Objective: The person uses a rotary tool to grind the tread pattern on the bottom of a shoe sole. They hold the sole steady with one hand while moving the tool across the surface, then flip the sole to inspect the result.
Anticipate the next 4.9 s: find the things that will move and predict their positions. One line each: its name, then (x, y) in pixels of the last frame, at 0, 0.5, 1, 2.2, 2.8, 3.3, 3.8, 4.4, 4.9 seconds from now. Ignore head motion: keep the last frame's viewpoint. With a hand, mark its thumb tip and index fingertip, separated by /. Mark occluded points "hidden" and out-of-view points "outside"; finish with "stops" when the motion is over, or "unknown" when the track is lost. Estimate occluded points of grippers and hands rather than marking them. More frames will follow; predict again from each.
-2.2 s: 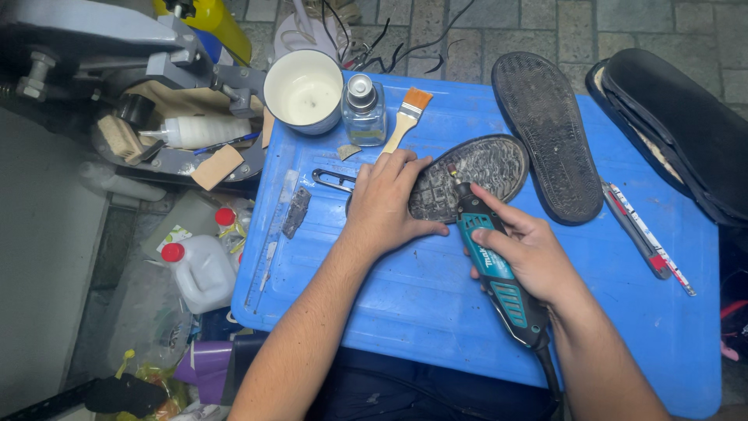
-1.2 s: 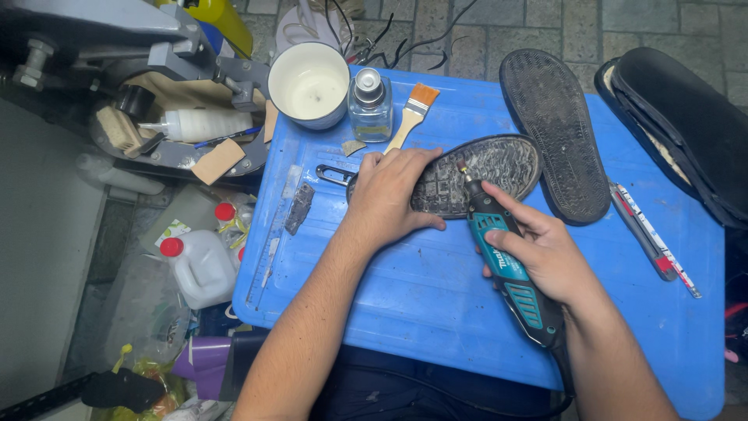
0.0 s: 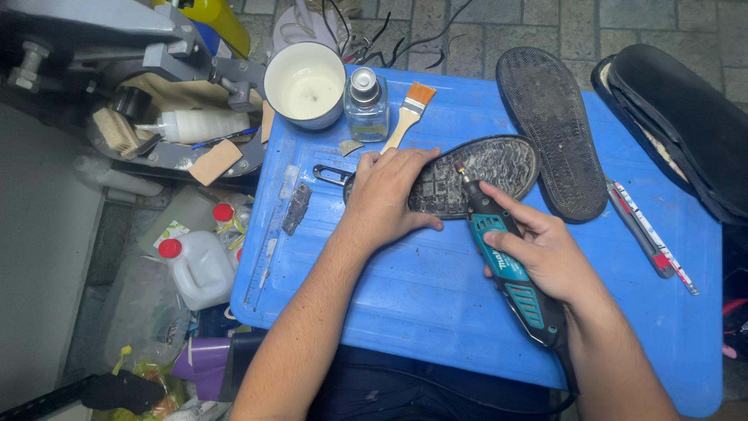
teal rotary tool: (507, 262) (510, 254) (521, 260) (533, 255) (540, 260) (538, 252) (531, 259) (527, 256) (525, 261)
right hand: (485, 240)/(480, 186) (492, 233)/(491, 178) (499, 235)/(496, 180) (512, 229)/(510, 178) (519, 232)/(513, 183) (519, 228)/(516, 178) (513, 234)/(506, 185) (507, 232)/(501, 182) (502, 237)/(495, 188)

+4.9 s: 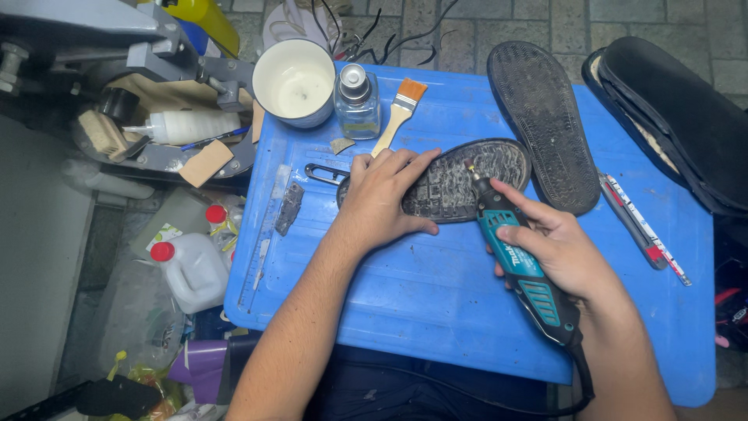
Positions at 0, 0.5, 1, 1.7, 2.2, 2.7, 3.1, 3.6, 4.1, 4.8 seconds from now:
teal rotary tool: (521, 257) (523, 262) (521, 261) (521, 267) (517, 262) (509, 257) (515, 266) (512, 261) (500, 267) (497, 262)
right hand: (498, 234)/(491, 185) (497, 237)/(488, 186) (496, 238)/(488, 187) (496, 245)/(485, 195) (491, 239)/(481, 188) (488, 237)/(482, 186) (491, 249)/(479, 196) (487, 243)/(477, 191) (477, 247)/(467, 195) (472, 241)/(464, 187)

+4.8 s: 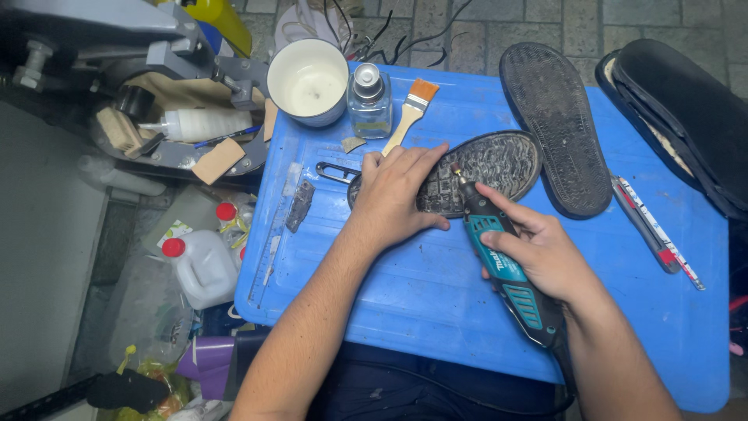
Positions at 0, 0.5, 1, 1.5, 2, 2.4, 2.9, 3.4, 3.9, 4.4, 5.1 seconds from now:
teal rotary tool: (505, 262) (499, 257) (495, 261) (485, 255) (489, 260) (531, 232) (523, 232) (525, 233) (555, 227) (561, 222) (602, 219)
scuffed black shoe sole with grid tread: (450, 181) (449, 181) (446, 174) (446, 174) (452, 178) (435, 201) (438, 206) (441, 205) (448, 203) (453, 219) (467, 215)
left hand: (445, 236)/(443, 144) (448, 236)/(446, 145) (451, 229)/(437, 141) (451, 228)/(440, 141) (451, 231)/(441, 147) (433, 196)/(421, 172) (447, 190)/(440, 177) (436, 184)/(439, 177) (457, 177)/(447, 161) (464, 177)/(441, 168) (527, 171)/(499, 144)
right hand: (480, 240)/(472, 186) (477, 238)/(474, 182) (474, 237)/(476, 182) (469, 232)/(472, 177) (469, 241)/(466, 186) (523, 211)/(514, 195) (516, 210)/(514, 189) (520, 210)/(516, 188) (558, 196)/(545, 175) (567, 191)/(557, 175) (648, 191)/(601, 162)

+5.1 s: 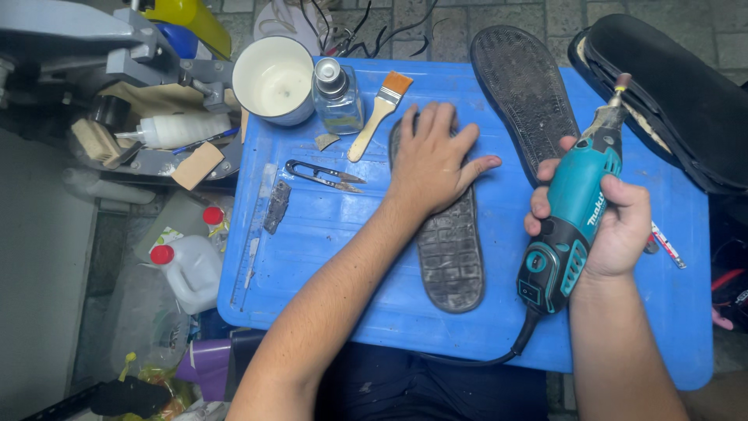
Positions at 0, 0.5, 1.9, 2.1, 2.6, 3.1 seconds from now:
teal rotary tool: (573, 210) (549, 218) (466, 271) (463, 266) stops
scuffed black shoe sole with grid tread: (442, 213) (435, 193) (432, 183) stops
left hand: (498, 166)/(470, 139) (405, 138)/(368, 161) (410, 213)/(402, 144) stops
right hand: (615, 179)/(570, 152) (567, 192)/(544, 153) (448, 246)/(441, 197) (443, 239)/(439, 189) stops

